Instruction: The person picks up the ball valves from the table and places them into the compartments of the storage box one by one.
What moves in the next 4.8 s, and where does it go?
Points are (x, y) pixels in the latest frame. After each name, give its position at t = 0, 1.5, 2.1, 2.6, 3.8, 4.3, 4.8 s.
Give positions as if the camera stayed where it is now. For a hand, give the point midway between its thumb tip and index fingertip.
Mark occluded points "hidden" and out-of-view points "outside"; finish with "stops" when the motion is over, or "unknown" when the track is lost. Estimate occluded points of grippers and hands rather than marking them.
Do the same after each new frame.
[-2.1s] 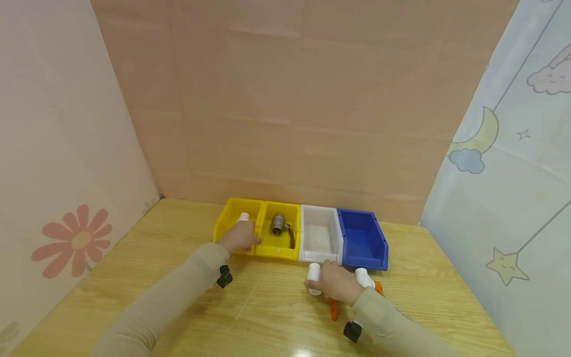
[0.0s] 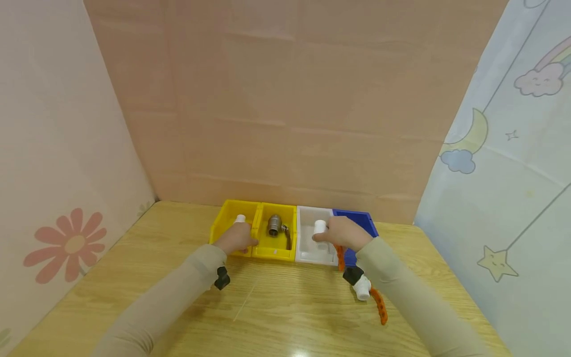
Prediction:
white ball valve with orange handle: (322, 234) (314, 214) (312, 222) (310, 227) (309, 232) stops
right hand: (324, 242) (316, 218) (312, 226) (310, 232) stops

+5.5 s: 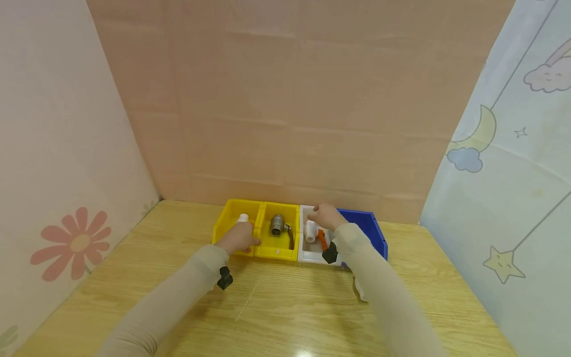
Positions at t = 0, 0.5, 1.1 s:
right hand: (315, 215) (325, 205) (341, 213)

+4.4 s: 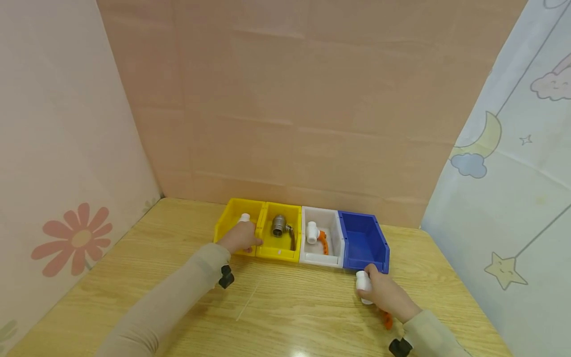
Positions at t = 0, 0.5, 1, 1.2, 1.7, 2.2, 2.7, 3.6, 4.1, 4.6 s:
white ball valve with orange handle: (367, 288) (366, 288) (366, 288) (366, 289) (366, 285) (367, 257) (365, 221) (359, 216) (361, 219) (363, 219)
right hand: (367, 287) (367, 288) (367, 288) (366, 289) (365, 285) (366, 256) (366, 221) (360, 216) (361, 221) (365, 223)

